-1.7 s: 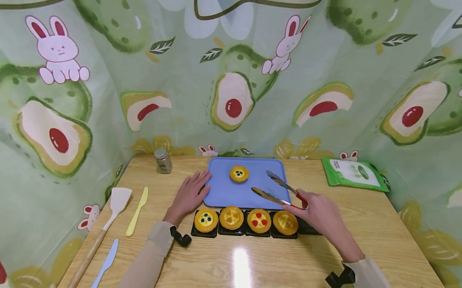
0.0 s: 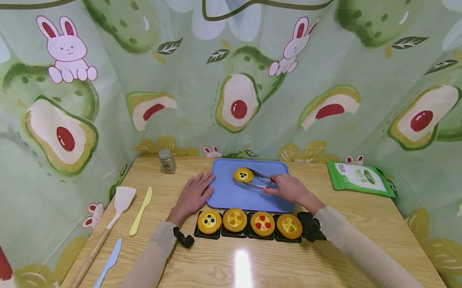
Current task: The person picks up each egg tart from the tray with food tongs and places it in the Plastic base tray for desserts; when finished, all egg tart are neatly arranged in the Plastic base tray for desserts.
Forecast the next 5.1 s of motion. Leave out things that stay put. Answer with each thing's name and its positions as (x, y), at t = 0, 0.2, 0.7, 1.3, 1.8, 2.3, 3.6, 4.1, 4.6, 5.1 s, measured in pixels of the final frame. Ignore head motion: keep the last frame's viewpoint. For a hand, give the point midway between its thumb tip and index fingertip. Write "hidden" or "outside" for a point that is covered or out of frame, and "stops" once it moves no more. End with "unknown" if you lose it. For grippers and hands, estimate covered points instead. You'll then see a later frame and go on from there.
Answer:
metal tongs with red handles: (262, 182) (262, 182) (265, 182) (276, 181) (289, 185) (308, 200) (341, 242) (345, 242) (368, 226) (383, 234)
egg tart with three blueberries: (243, 175) (243, 175) (245, 175) (254, 170) (266, 172) (283, 184) (316, 221) stops
right hand: (268, 189) (268, 188) (272, 189) (284, 189) (294, 193) (313, 211) (346, 255) (349, 255) (366, 240) (380, 247)

